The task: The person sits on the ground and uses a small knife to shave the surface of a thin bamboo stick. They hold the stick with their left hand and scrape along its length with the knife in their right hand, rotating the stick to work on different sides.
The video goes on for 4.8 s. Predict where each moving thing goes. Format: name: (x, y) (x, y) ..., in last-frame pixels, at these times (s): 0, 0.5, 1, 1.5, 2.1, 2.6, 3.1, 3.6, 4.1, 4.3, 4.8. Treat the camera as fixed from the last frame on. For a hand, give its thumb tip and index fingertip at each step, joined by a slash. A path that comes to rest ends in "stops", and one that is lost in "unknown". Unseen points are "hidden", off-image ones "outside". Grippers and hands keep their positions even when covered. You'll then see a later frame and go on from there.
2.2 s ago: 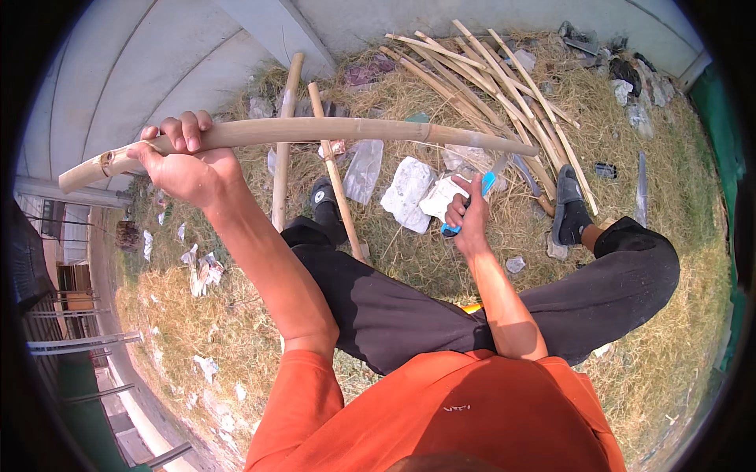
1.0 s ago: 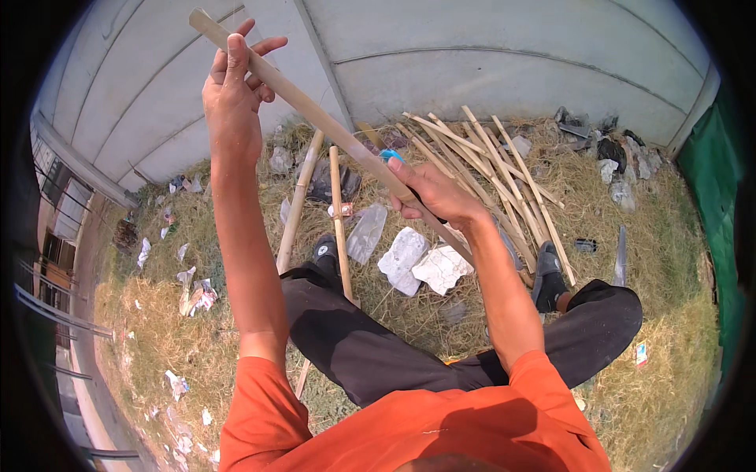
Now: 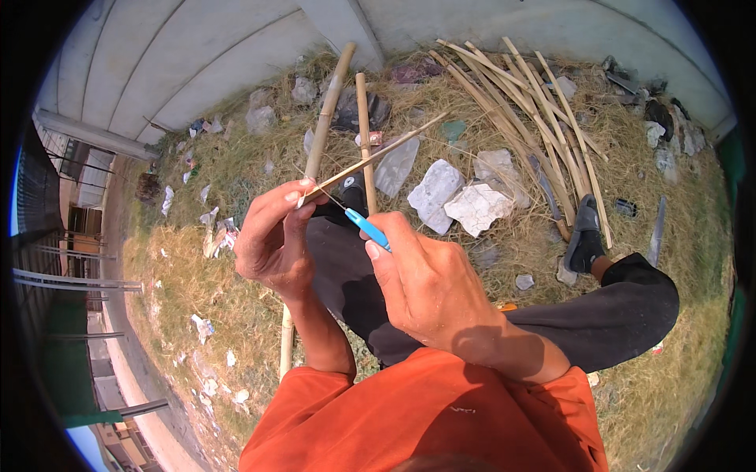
thin flat bamboo strip: (384, 150) (400, 146) (394, 150) (416, 142) (409, 143) (402, 140) (410, 134) (412, 131) (411, 128) (419, 130) (420, 127)
blue utility knife: (364, 225) (439, 180) (373, 236) (408, 187) (572, 149) (373, 212) (385, 197) (429, 167) (381, 182) (424, 157) (412, 149)
left hand: (306, 199)/(289, 190) (312, 203)/(303, 196) (328, 208)/(312, 204) (350, 220)/(342, 209) (326, 210)/(312, 203) (328, 187)/(310, 182) (329, 181)/(313, 175) (331, 169)/(316, 162) (338, 159)/(323, 147) (350, 157)/(337, 145) (341, 152)/(327, 141)
right hand: (376, 251)/(376, 230) (432, 205)/(439, 202) (402, 260)/(402, 241) (387, 219)/(380, 204) (534, 146)/(540, 147) (382, 230)/(399, 229) (396, 213)/(413, 216) (433, 185)/(441, 193) (398, 195)/(411, 198) (430, 173)/(444, 181) (423, 165)/(435, 168)

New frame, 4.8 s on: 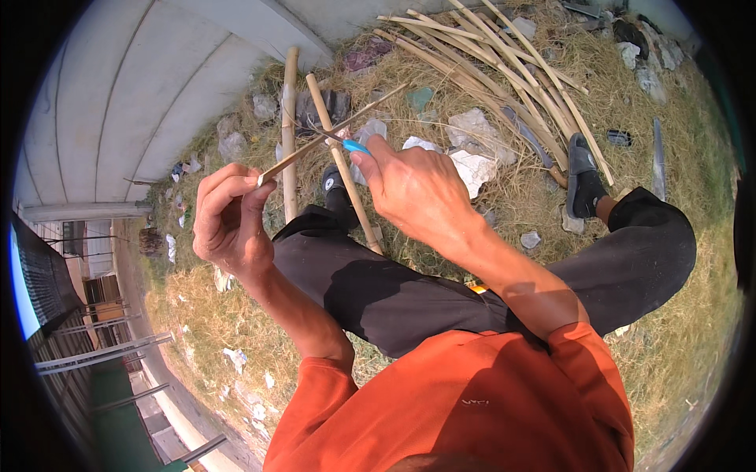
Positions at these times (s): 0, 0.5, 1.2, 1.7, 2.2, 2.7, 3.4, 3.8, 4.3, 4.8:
thin flat bamboo strip: (343, 125) (313, 124) (329, 165) (374, 154) (352, 160) (376, 151) stops
blue utility knife: (352, 146) (449, 151) (366, 170) (387, 170) (395, 166) (444, 165) (374, 179) (407, 176) (377, 178) (398, 173)
left hand: (270, 179)/(249, 176) (100, 267)/(99, 227) unknown
right hand: (367, 160)/(384, 158) (455, 158)/(460, 168) (386, 192)/(403, 193) (397, 190)/(414, 188) (401, 183)/(416, 183) (446, 176)/(454, 184) (393, 188)/(404, 201) (411, 188)/(423, 195) (390, 194)/(400, 205) (403, 185)/(414, 190)

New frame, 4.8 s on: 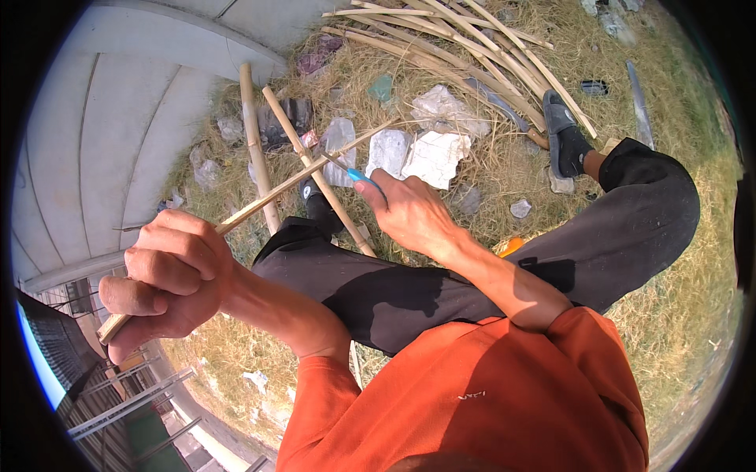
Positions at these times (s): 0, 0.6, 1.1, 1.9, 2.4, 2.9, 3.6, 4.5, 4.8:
thin flat bamboo strip: (305, 172) (276, 193) (255, 210) (260, 255) (261, 235) (259, 245) (258, 261) (271, 248) (262, 248)
blue utility knife: (356, 176) (420, 135) (368, 197) (429, 201) (350, 235) (304, 247) (319, 243) (324, 245) (313, 246)
right hand: (362, 188)/(377, 189) (425, 148)/(428, 164) (379, 224)/(388, 236) (419, 216)/(432, 223) (362, 247)/(379, 257) (317, 255)/(343, 264) (336, 250)/(367, 262) (337, 259)/(358, 264) (321, 261)/(348, 270)

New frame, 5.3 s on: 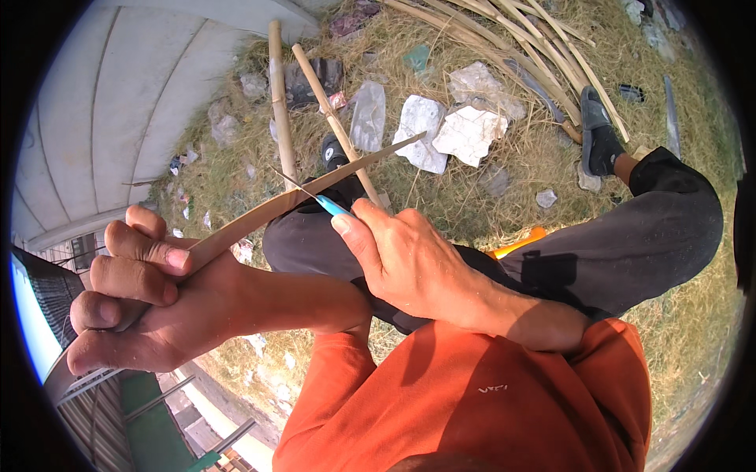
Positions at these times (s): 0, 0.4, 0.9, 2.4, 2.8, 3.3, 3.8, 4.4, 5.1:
thin flat bamboo strip: (289, 201) (294, 204) (290, 214) (280, 147) (299, 117) (376, 100) (378, 121) (369, 133) (361, 132)
blue utility knife: (330, 205) (337, 211) (340, 213) (418, 144) (446, 132) (474, 142) (488, 153) (470, 150) (484, 169)
flat cream-white stone: (469, 133) (469, 133) (469, 133) (469, 133) (469, 133) (469, 133) (469, 133) (469, 133) (472, 155)
left hand: (85, 377)/(121, 305) (95, 391)/(123, 312) (89, 384)/(112, 299) (65, 221)/(107, 170) (54, 172)/(116, 109) (117, 135)/(198, 81) (123, 184)/(192, 141) (123, 194)/(181, 159) (109, 237)/(161, 199)
right hand: (345, 223)/(367, 233) (353, 227)/(372, 233) (355, 227)/(382, 233) (422, 147)/(432, 162) (451, 136)/(456, 158) (479, 148)/(483, 163) (492, 154)/(494, 172) (474, 152)/(478, 174) (480, 168)/(486, 188)

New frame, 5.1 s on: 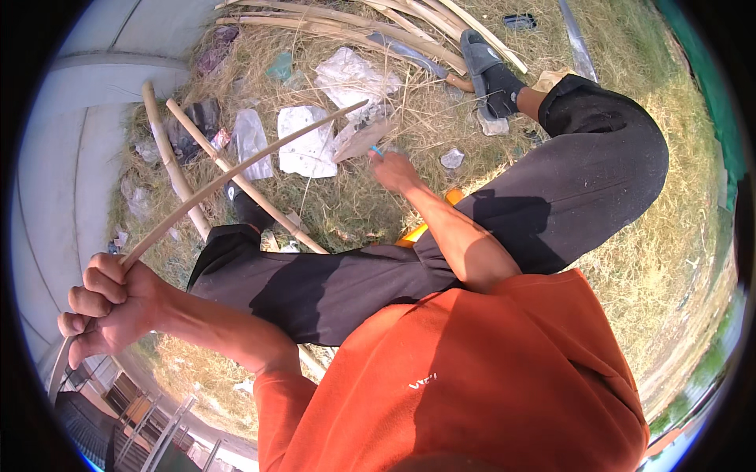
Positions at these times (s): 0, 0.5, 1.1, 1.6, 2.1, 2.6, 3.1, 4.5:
thin flat bamboo strip: (213, 186) (189, 200) (167, 222) (167, 207) (179, 210) (164, 191) (168, 194) (168, 216)
blue utility knife: (376, 150) (365, 117) (340, 126) (316, 95) (336, 111) (230, 177) (250, 162) (286, 145)
flat cream-white stone: (360, 139) (349, 136) (357, 137) (308, 109) stops
left hand: (76, 371)/(90, 328) (89, 335)/(99, 287) (101, 370)/(104, 331) (103, 386)/(109, 344) (93, 385)/(101, 342) (53, 354)/(72, 309) (65, 366)/(75, 314) (92, 397)/(100, 342)
right hand: (369, 151)/(386, 167) (366, 136)/(374, 131) (368, 127)/(359, 116) (324, 103)/(330, 92) (335, 122)/(347, 124) (241, 196)/(256, 187) (261, 178)/(273, 164) (294, 155)/(306, 148)

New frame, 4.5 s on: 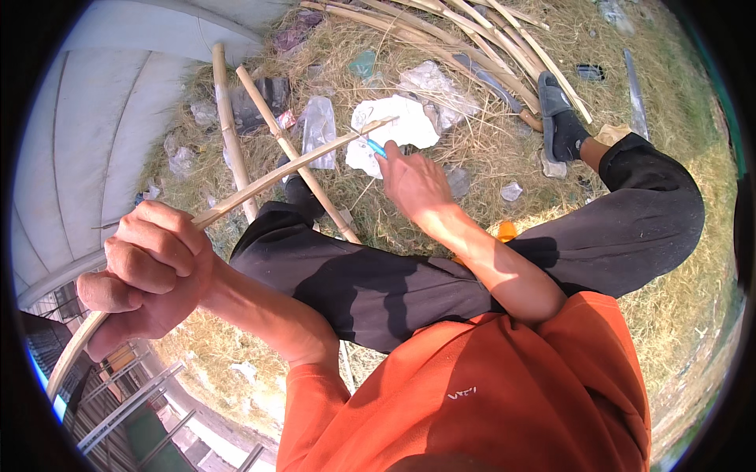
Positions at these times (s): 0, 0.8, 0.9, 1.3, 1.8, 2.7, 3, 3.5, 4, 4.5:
thin flat bamboo strip: (269, 179) (268, 181) (268, 189) (272, 185) (273, 196) (270, 170) (264, 156) (272, 140) (266, 150) (280, 136)
blue utility knife: (374, 146) (334, 181) (300, 220) (316, 206) (326, 205) (455, 151) (348, 160) (388, 126) (383, 138) (408, 129)
left hand: (102, 362)/(135, 300) (108, 367)/(146, 304) (117, 381)/(155, 316) (122, 383)/(164, 313) (134, 398)/(175, 326) (93, 341)/(131, 281) (68, 318)/(112, 250) (59, 286)/(106, 225) (63, 303)/(104, 249) (62, 289)/(107, 227)
right hand: (382, 159)/(393, 155) (353, 199)/(358, 200) (325, 241)/(334, 234) (341, 230)/(354, 219) (349, 225)/(370, 221) (456, 160)/(463, 168) (367, 172)/(380, 172) (393, 135)/(408, 141) (392, 143)/(403, 154) (409, 133)/(420, 139)

